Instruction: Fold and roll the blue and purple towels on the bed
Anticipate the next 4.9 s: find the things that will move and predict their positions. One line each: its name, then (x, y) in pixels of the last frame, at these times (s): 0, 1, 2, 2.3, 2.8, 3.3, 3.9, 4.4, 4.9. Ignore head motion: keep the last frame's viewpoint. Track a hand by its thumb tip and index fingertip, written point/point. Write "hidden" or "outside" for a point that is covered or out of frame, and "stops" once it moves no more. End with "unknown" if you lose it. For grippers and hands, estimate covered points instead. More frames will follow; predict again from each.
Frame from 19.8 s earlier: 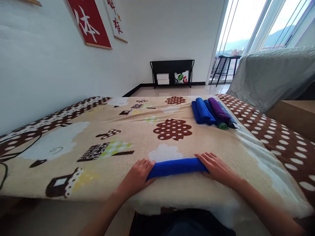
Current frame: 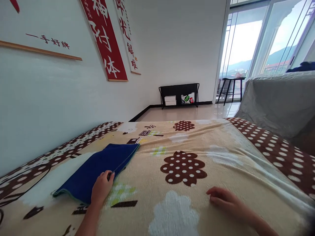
blue towel with green trim: (98, 170) (145, 217) (194, 202) outside (202, 232) (212, 222) (211, 222) (209, 221) (200, 205)
left hand: (115, 172)/(113, 175) (202, 203)/(204, 187) (134, 199)/(127, 207) (117, 224)/(105, 234) (141, 180)/(141, 176) (156, 178)/(156, 169) (155, 163)/(153, 160) (156, 155)/(155, 154) (150, 150)/(150, 151)
right hand: (212, 197)/(206, 195) (188, 204)/(186, 189) (314, 223)/(313, 219) outside (257, 206)/(265, 212) (267, 186)/(267, 180) (256, 171)/(260, 172) (259, 166)/(257, 161) (256, 157)/(255, 153)

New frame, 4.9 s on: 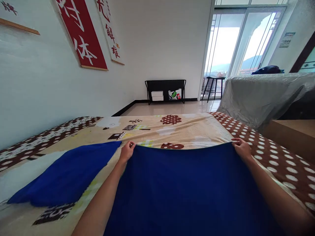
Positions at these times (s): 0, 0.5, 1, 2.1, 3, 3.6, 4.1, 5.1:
blue towel with green trim: (186, 191) (182, 180) (181, 178) (186, 190) (184, 187) (182, 188) (183, 188) (185, 195)
left hand: (135, 145)/(135, 146) (134, 145)/(134, 146) (134, 146)/(134, 148) (139, 154)/(138, 148) (140, 157)/(139, 151) (173, 164)/(170, 156) (127, 189)/(125, 176) outside
right hand: (232, 143)/(231, 140) (225, 142)/(222, 138) (224, 142)/(224, 142) (222, 150)/(222, 145) (224, 153)/(223, 148) (190, 162)/(189, 154) (240, 177)/(237, 166) outside

